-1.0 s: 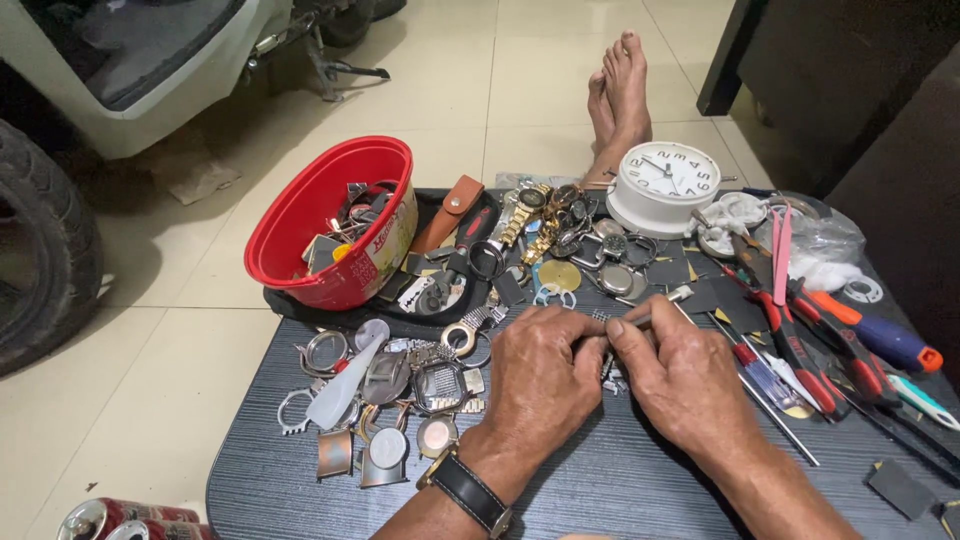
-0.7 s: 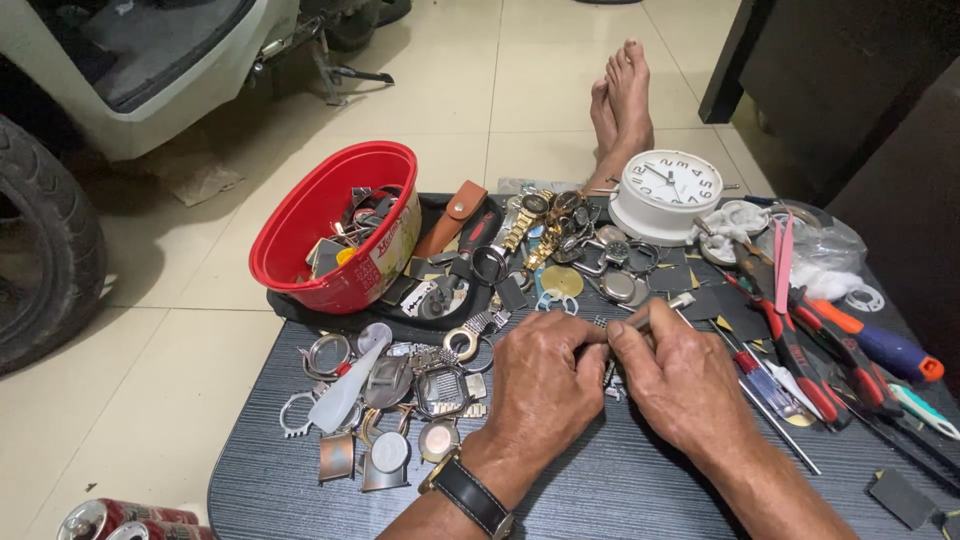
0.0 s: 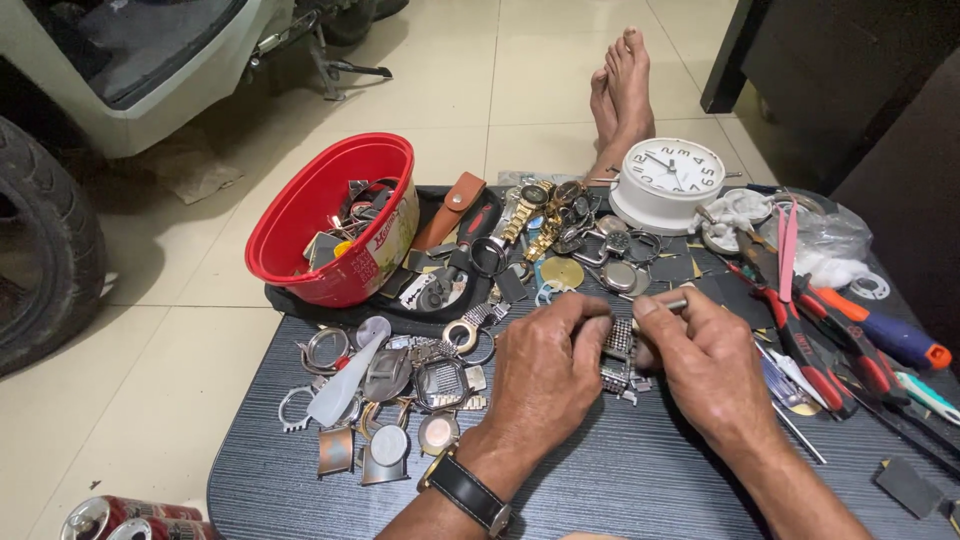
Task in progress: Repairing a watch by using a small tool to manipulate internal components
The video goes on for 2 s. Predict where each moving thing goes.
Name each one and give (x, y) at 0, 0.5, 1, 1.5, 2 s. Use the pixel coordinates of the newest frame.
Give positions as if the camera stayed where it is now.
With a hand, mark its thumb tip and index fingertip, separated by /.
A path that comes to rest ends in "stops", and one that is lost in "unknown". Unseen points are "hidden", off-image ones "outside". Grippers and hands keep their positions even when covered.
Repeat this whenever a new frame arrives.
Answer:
small thin metal tool: (667, 306) (708, 316) (659, 347) hidden hidden
left hand: (599, 327)/(602, 321) (624, 339)/(607, 310) (605, 361)/(595, 294) (606, 345)/(617, 312) (625, 363)/(614, 341)
right hand: (645, 309)/(637, 325) (694, 322)/(687, 300) (648, 365)/(648, 320) (645, 365)/(639, 320) (652, 351)/(650, 318)

